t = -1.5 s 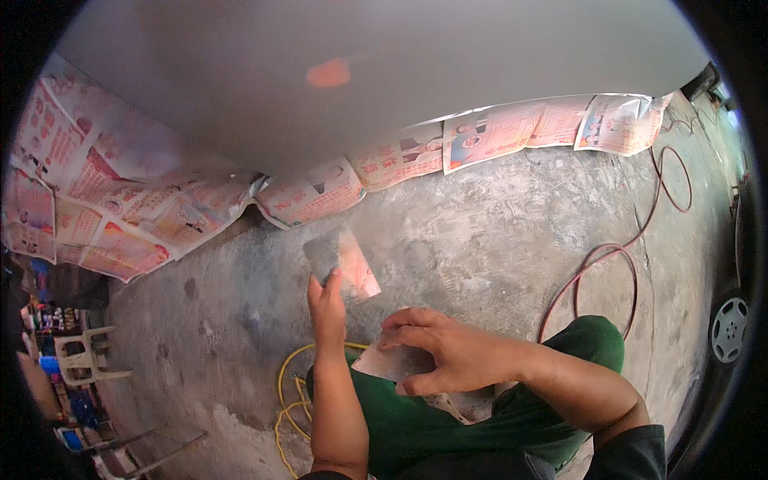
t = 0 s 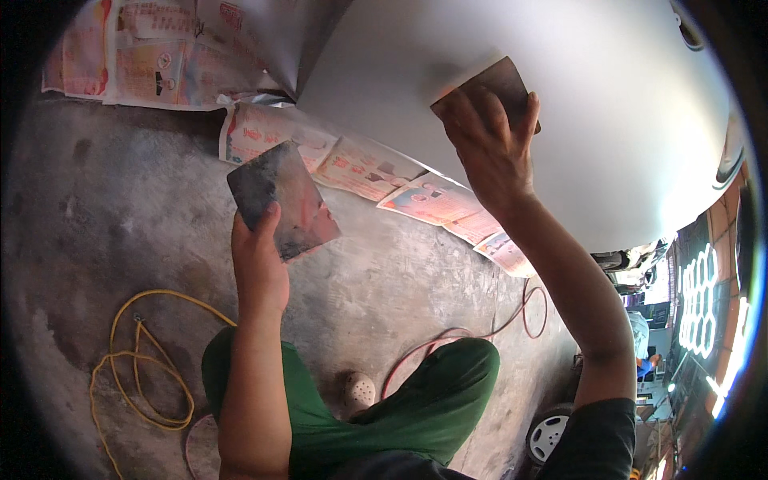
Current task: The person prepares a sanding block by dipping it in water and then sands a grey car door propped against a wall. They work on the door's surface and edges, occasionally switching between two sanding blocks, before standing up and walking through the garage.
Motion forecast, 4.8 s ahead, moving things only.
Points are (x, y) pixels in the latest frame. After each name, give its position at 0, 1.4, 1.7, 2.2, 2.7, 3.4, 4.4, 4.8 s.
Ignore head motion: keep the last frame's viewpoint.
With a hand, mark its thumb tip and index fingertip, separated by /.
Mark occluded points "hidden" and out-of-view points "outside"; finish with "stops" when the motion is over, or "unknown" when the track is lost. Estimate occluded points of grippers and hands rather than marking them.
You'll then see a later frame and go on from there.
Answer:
metal putty scraper: (284, 200) (273, 204) (278, 205) (294, 208) (326, 227) (302, 214) (222, 200) (213, 205)
metal putty scraper: (486, 102) (496, 117) (487, 100) (457, 216) (383, 278) (398, 255) (429, 138) (440, 136)
left hand: (272, 203)/(262, 188) (260, 205)/(258, 192) (266, 205)/(263, 195) (282, 210)/(274, 199) (323, 231)/(314, 213) (299, 245)/(273, 212) (223, 207)/(177, 213) (210, 210)/(177, 209)
right hand: (460, 138)/(449, 116) (474, 147)/(459, 123) (468, 134)/(446, 103) (425, 234)/(435, 198) (388, 321)/(379, 268) (380, 295)/(384, 249) (400, 127)/(430, 122) (405, 118)/(440, 111)

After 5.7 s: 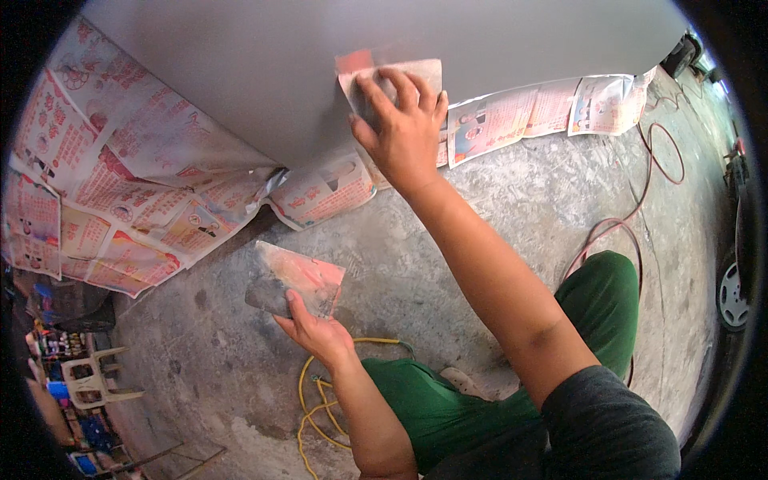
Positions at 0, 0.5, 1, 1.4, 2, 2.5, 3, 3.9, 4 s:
metal putty scraper: (294, 281) (296, 278) (297, 278) (299, 276) (301, 273) stops
metal putty scraper: (391, 94) (397, 86) (390, 88) (387, 87) (393, 74) (397, 78) (407, 101) (399, 91) (399, 91)
left hand: (286, 294)/(277, 295) (289, 291)/(274, 296) (291, 291)/(271, 290) (293, 289)/(272, 292) (295, 288)/(275, 296) (296, 287)/(276, 289) (296, 287)/(280, 288) (297, 285)/(290, 291) (297, 286)/(290, 286)
right hand: (358, 121)/(363, 81) (363, 113)/(368, 75) (357, 120)/(357, 81) (357, 123)/(353, 88) (361, 110)/(358, 67) (365, 116)/(362, 72) (378, 131)/(375, 93) (378, 134)/(385, 114) (379, 136)/(388, 126)

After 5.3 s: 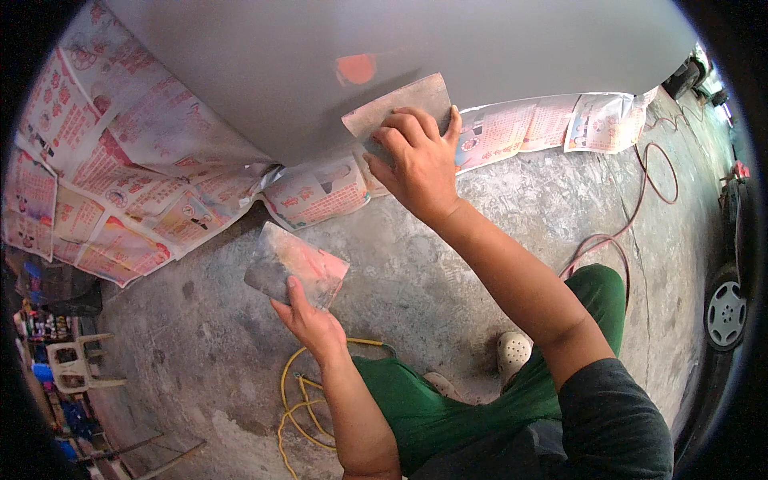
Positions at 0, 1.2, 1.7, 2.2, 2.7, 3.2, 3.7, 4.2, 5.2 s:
metal putty scraper: (296, 268) (363, 257) (397, 273) (345, 264) (346, 278) (384, 277) (342, 291) (391, 281) (397, 262)
metal putty scraper: (400, 119) (420, 269) (440, 243) (438, 287) (443, 241) (463, 230) (434, 182) (377, 172) (390, 96)
left hand: (289, 280)/(271, 285) (367, 262)/(350, 247) (382, 289)/(365, 278) (350, 283)/(323, 268) (336, 292)/(319, 269) (384, 289)/(359, 262) (348, 289)/(322, 283) (400, 266)/(395, 258) (396, 269)/(387, 256)
right hand: (376, 157)/(381, 138) (449, 291)/(409, 278) (458, 274)/(422, 271) (460, 315)/(432, 321) (455, 251)/(440, 229) (468, 216)/(448, 198) (465, 163)/(423, 167) (390, 167)/(376, 148) (352, 113)/(388, 78)

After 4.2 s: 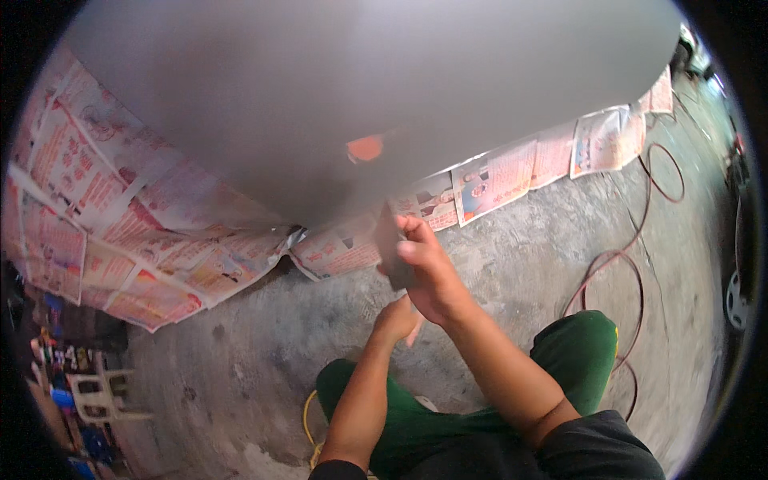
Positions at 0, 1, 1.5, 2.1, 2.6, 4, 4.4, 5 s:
metal putty scraper: (413, 324) (418, 306) (421, 298) (421, 300) (420, 299) (410, 324) (412, 321) (417, 314)
metal putty scraper: (394, 246) (399, 171) (377, 186) (374, 193) (381, 163) (385, 165) (387, 176) (401, 183)
right hand: (403, 244)/(390, 222) (367, 189)/(395, 155) (349, 211)/(369, 176) (350, 208)/(376, 177) (368, 169)/(401, 149) (357, 204)/(359, 164) (363, 209)/(364, 174) (380, 215)/(380, 179)

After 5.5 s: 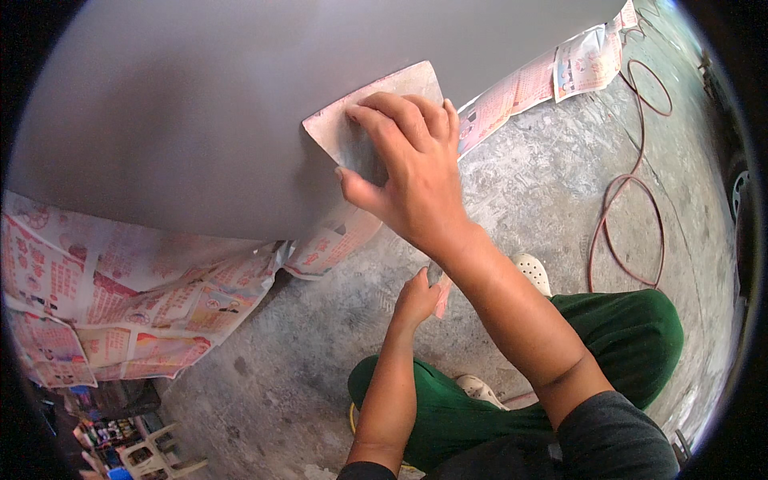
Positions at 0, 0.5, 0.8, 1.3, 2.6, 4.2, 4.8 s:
metal putty scraper: (440, 288) (439, 291) (456, 285) (487, 273) (364, 270) (390, 265) (361, 316)
metal putty scraper: (376, 120) (400, 156) (404, 233) (341, 352) (471, 251) (467, 242) (423, 295)
left hand: (436, 287)/(425, 272) (437, 288)/(424, 272) (451, 285)/(444, 269) (486, 289)/(476, 272) (371, 287)/(346, 279) (387, 269)/(376, 256) (361, 323)/(350, 315)
right hand: (352, 175)/(357, 117) (382, 204)/(385, 156) (389, 282)/(392, 237) (355, 411)/(331, 378) (474, 290)/(457, 255) (486, 264)/(454, 234) (443, 314)/(406, 313)

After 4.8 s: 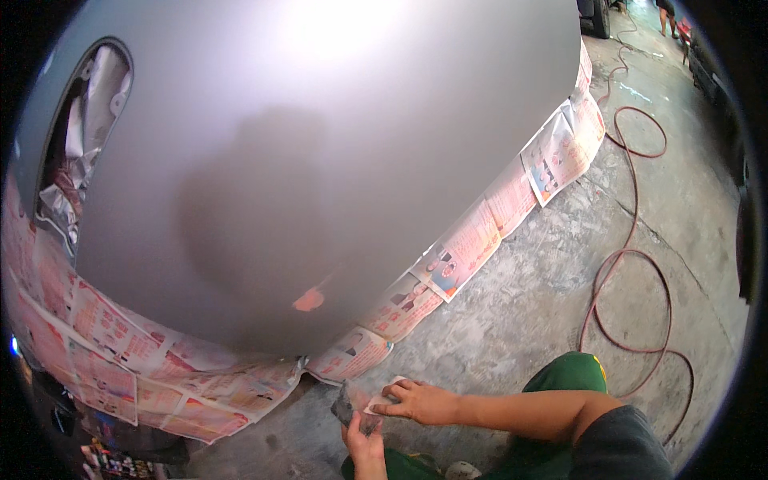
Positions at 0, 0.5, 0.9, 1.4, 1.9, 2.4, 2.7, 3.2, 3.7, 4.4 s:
metal putty scraper: (356, 409) (344, 416) (327, 420) (336, 412) (420, 470) outside hidden hidden hidden hidden
metal putty scraper: (388, 397) (375, 381) (374, 426) (424, 384) outside hidden hidden hidden hidden hidden
left hand: (354, 414)/(350, 408) (345, 425)/(328, 424) (324, 421)/(306, 423) (327, 414)/(307, 421) outside/(405, 477) unknown
right hand: (404, 410)/(373, 408) (386, 404)/(360, 402) (390, 436)/(370, 438) (434, 398)/(414, 386) outside unknown

